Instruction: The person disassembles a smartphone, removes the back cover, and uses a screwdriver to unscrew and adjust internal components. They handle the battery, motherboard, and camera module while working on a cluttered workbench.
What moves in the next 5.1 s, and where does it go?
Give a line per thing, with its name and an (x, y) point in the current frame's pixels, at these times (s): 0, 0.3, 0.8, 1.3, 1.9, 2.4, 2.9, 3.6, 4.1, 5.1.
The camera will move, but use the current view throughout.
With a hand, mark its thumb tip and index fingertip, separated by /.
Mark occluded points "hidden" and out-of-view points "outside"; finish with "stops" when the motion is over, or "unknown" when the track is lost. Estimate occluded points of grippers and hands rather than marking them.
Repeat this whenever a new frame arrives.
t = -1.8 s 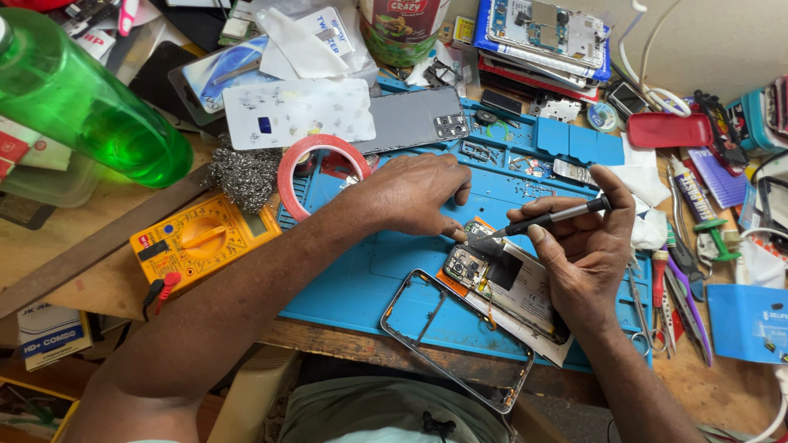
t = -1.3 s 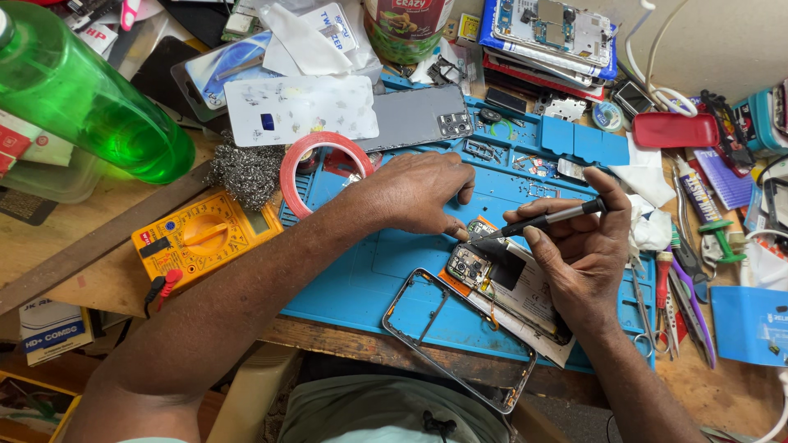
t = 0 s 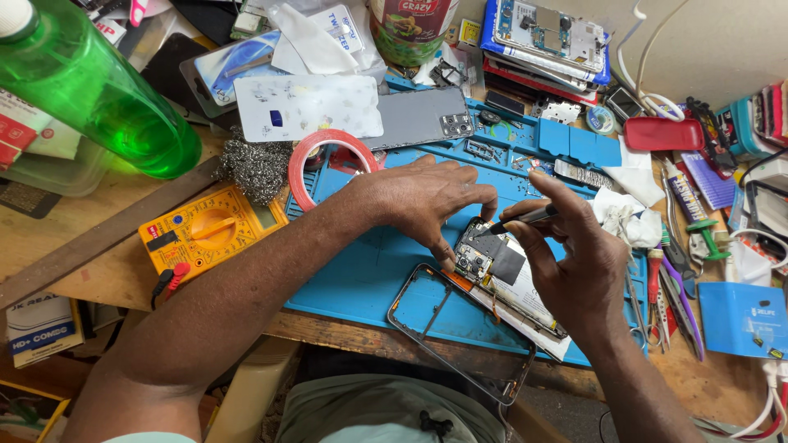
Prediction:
precision screwdriver: (527, 218) (549, 211) (559, 199) (561, 202) (572, 204) (569, 212) (547, 227) (526, 224) (522, 216) (516, 214)
left hand: (444, 273)/(483, 220) (459, 247)/(478, 221) (476, 238)/(471, 222) (478, 238)/(472, 220) (479, 231)/(472, 219) (480, 232)/(471, 218) (475, 231)/(470, 211) (476, 233)/(469, 212) (470, 215)/(474, 208) (473, 220)/(473, 209)
right hand: (515, 228)/(537, 175) (543, 216)/(593, 165) (561, 202)/(602, 157) (561, 204)/(607, 159) (569, 206)/(620, 162) (556, 216)/(619, 174) (531, 237)/(594, 191) (512, 233)/(544, 185) (496, 224)/(521, 178) (490, 227)/(513, 173)

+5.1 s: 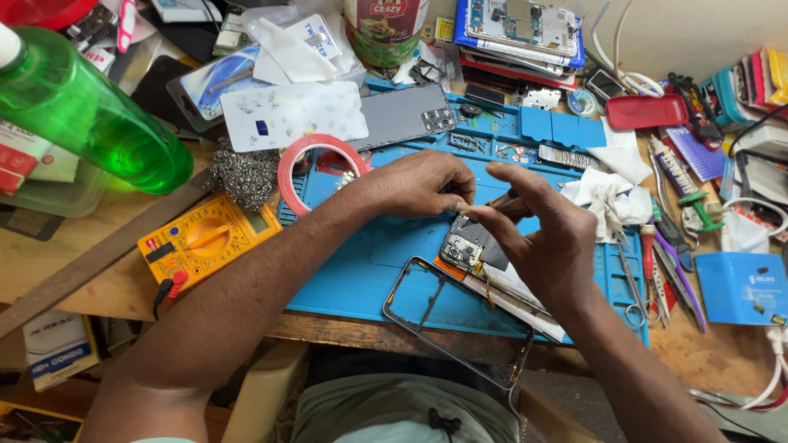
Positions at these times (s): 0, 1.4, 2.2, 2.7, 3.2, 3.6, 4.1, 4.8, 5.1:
precision screwdriver: (499, 203) (640, 243) stops
opened smartphone: (499, 262) (509, 262) (508, 263) (508, 263) (505, 265) (543, 228) (563, 241) stops
dark phone frame: (458, 324) (458, 319) (498, 275) (507, 267) (504, 266) (542, 227) (563, 240) stops
flat white and orange box: (497, 292) (497, 292) (497, 292) (497, 292) (497, 292) (532, 264) (534, 295) (489, 289) (489, 289)
left hand: (464, 215)/(463, 204) (473, 231)/(460, 204) (487, 193)/(473, 188) (483, 175)/(459, 183) (510, 170)/(517, 146) (508, 270)/(461, 203) (560, 278)/(500, 170) (570, 281)/(536, 157) (566, 284)/(538, 155)
right hand: (478, 219)/(492, 164) (538, 357)/(552, 345) (575, 319)/(575, 294) (528, 310)/(551, 240) (530, 312)/(531, 225) (573, 281)/(575, 220) (599, 289)/(579, 218) (572, 298)/(594, 218) (567, 304)/(594, 216)

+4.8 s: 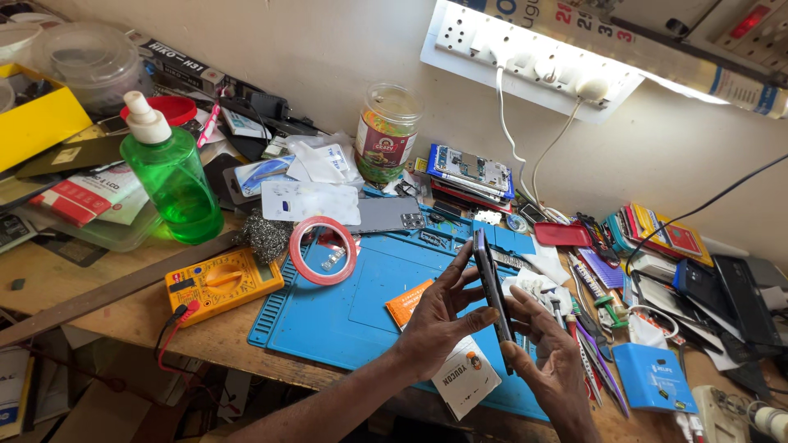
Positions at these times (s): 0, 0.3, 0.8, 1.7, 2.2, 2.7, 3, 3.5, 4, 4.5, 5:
opened smartphone: (494, 298) (492, 298) (484, 296) (471, 318) (471, 282) (479, 273) (482, 272) (504, 319) (490, 314) (459, 319) (479, 329)
dark phone frame: (494, 298) (492, 298) (484, 296) (470, 318) (471, 282) (479, 273) (481, 272) (503, 317) (489, 312) (458, 317) (478, 327)
left hand: (494, 318)/(471, 243) (491, 319)/(472, 241) (460, 276)/(475, 264) (448, 263)/(467, 280) (455, 260)/(473, 273) (461, 320)/(473, 321) (464, 305)/(477, 316) (492, 328)/(510, 298) (442, 296)/(444, 279) (449, 312)/(454, 300) (466, 323)/(470, 311)
right hand: (503, 344)/(516, 290) (501, 351)/(515, 289) (472, 349)/(520, 298) (499, 264)/(493, 265) (500, 298)/(496, 297) (497, 335)/(490, 325) (503, 344)/(522, 302) (530, 336)/(533, 307) (507, 335)/(514, 308) (472, 331)/(474, 308) (490, 347)/(497, 323)

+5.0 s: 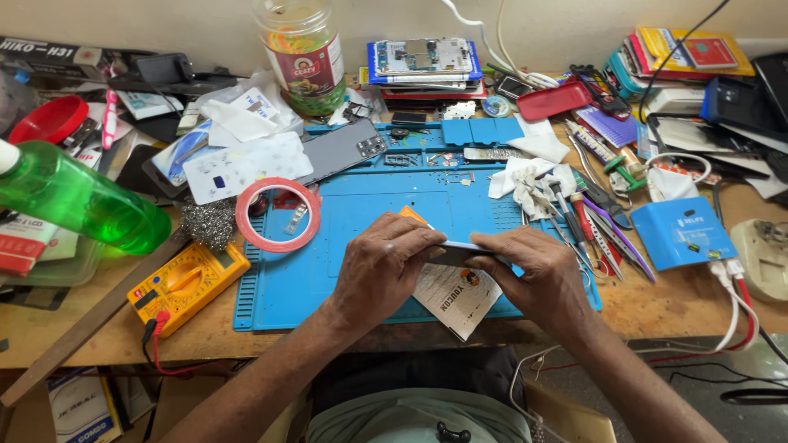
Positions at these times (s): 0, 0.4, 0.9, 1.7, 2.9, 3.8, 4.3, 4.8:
opened smartphone: (458, 251) (460, 251) (468, 251) (471, 260) (449, 260) (475, 273) (478, 274) (428, 274)
dark phone frame: (458, 249) (460, 249) (468, 249) (471, 257) (449, 258) (475, 271) (478, 274) (428, 274)
left hand: (439, 251)/(441, 237) (436, 251)/(438, 237) (440, 253)/(441, 222) (468, 253)/(476, 236) (441, 260)/(442, 247) (454, 267)/(457, 251) (455, 269)/(462, 255) (392, 305)/(400, 271)
right hand: (478, 265)/(479, 238) (493, 265)/(499, 235) (514, 259)/(516, 226) (499, 257)/(500, 229) (456, 271)/(449, 244) (499, 284)/(505, 259) (506, 288)/(513, 273) (474, 328)/(469, 310)

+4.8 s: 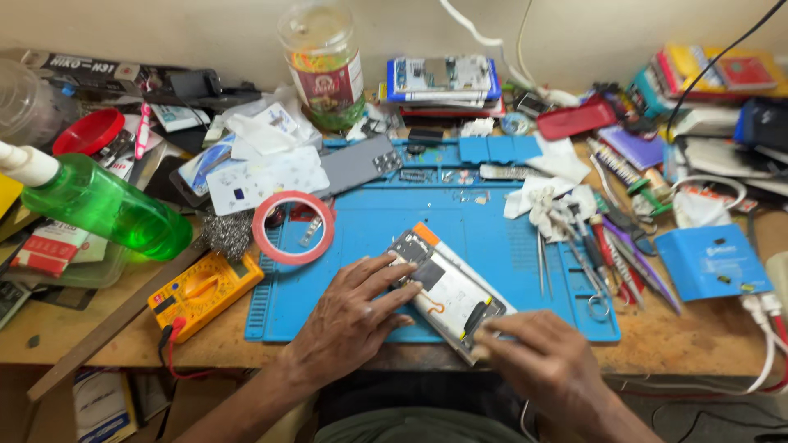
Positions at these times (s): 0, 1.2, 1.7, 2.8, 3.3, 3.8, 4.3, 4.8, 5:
small SIM card tray: hidden (474, 193) (474, 189) (475, 181) (474, 183) (473, 191) (462, 167) (466, 164) (470, 167)
left hand: (408, 321)/(416, 287) (441, 197)/(439, 179) (467, 185)/(465, 185) (467, 187)/(473, 187) (464, 189)/(473, 189) (467, 199)/(472, 193) (463, 185)/(462, 193) (472, 185)/(473, 191) (473, 188)/(477, 187)
right hand: (491, 347)/(487, 329) (491, 205)/(492, 201) (495, 188)/(494, 186) (482, 195)/(488, 162) (484, 197)/(477, 173) (485, 188)/(473, 170) (496, 179)/(489, 178) (486, 187)/(485, 186) (486, 187)/(485, 186)

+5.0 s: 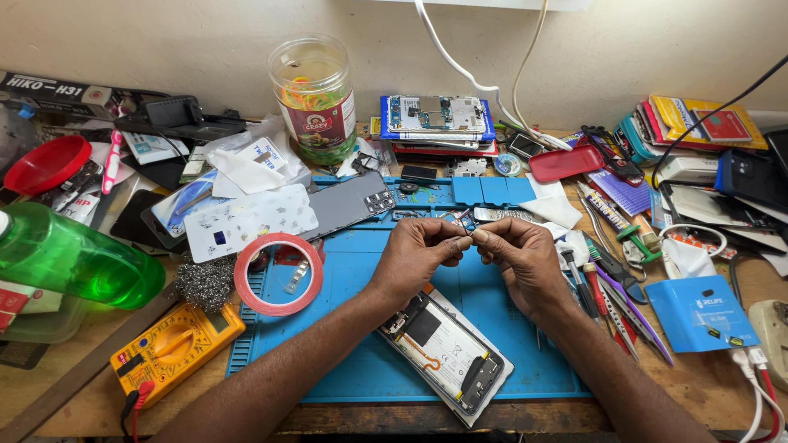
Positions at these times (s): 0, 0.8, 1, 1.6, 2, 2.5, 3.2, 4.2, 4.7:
opened smartphone: (442, 348) (442, 348) (442, 348) (442, 348) (442, 348) (442, 348) (433, 336) (513, 301) (505, 299)
dark phone frame: (442, 348) (442, 348) (442, 348) (442, 348) (442, 348) (442, 348) (433, 336) (513, 301) (505, 299)
flat white and orange box: (449, 353) (449, 353) (449, 353) (449, 353) (449, 353) (449, 353) (432, 349) (386, 322) (386, 322)
small SIM card tray: (468, 224) (469, 221) (467, 221) (506, 222) (481, 244) (471, 234) hidden (600, 289) (526, 253)
left hand: (468, 241)/(472, 239) (466, 233)/(467, 243) (462, 228)/(454, 240) (422, 297)/(416, 267) (475, 263)/(461, 270) (458, 253)/(452, 256) (381, 318)/(373, 279) (504, 291)/(510, 279) (498, 286)/(506, 274)
right hand: (482, 239)/(480, 235) (476, 240)/(475, 238) (479, 236)/(472, 230) (514, 238)/(518, 203) (485, 261)/(484, 220) (471, 254)/(473, 211) (470, 378)/(480, 337) (602, 310)/(635, 259) (524, 272)/(538, 229)

